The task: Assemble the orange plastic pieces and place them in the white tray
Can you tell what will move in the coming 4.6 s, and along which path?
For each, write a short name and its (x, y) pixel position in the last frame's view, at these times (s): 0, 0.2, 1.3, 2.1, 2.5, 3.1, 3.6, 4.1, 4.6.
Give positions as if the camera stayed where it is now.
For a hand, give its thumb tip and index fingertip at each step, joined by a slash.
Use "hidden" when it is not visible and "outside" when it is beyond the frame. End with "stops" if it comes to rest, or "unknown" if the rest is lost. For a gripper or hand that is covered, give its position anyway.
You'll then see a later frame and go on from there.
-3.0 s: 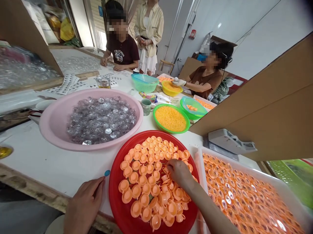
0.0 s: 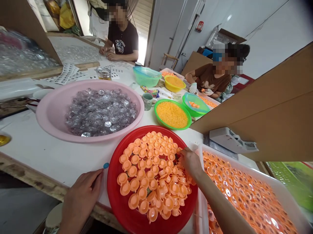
orange plastic cup piece: (179, 151) (163, 163) (156, 171) (156, 171) (156, 171) hidden hidden hidden hidden
orange plastic cup piece: hidden hidden hidden hidden hidden hidden (174, 175) (163, 164) (162, 163)
left hand: (101, 175)/(104, 170) (101, 175)/(104, 170) (151, 195)/(152, 203) (150, 188)/(149, 197) (153, 195)/(149, 206) (163, 191)/(161, 201) (172, 193)/(171, 200) (122, 194)/(123, 198) (125, 203)/(132, 192)
right hand: (183, 156)/(179, 157) (170, 160)/(168, 161) (163, 180)/(163, 187) (165, 197)/(165, 203) (171, 196)/(168, 205) (180, 209)/(173, 198) (178, 173)/(174, 172) (173, 170)/(168, 175) (173, 190)/(170, 192)

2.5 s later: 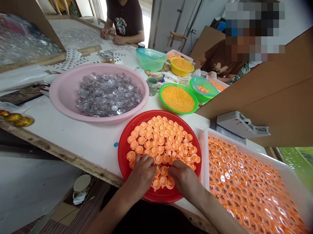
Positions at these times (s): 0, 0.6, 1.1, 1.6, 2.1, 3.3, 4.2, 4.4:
orange plastic cup piece: hidden hidden (177, 154) (167, 144) stops
left hand: (157, 169)/(154, 177) (167, 166)/(165, 173) (175, 168)/(174, 173) (130, 165)/(131, 169) (134, 173)/(139, 165) (154, 172)/(161, 168) (157, 172)/(162, 167) (157, 171)/(163, 166)
right hand: (174, 171)/(172, 178) (182, 181)/(176, 172) (181, 152)/(177, 152) (177, 150)/(171, 154) (176, 166)/(173, 167) (176, 146)/(175, 147) (180, 156)/(177, 159) (178, 152)/(174, 152)

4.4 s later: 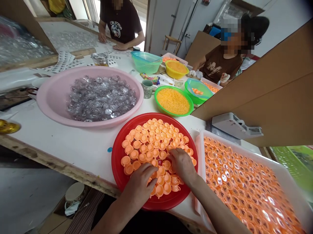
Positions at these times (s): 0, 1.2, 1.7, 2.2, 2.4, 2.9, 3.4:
orange plastic cup piece: hidden hidden hidden hidden (186, 151) (185, 161) (193, 161)
left hand: (153, 177)/(159, 171) (125, 154)/(128, 153) unknown
right hand: (174, 156)/(171, 156) (180, 167)/(176, 166) (173, 152)/(170, 154) (188, 149)/(182, 148) (191, 154)/(187, 156) (182, 178)/(183, 156) (192, 167)/(192, 161)

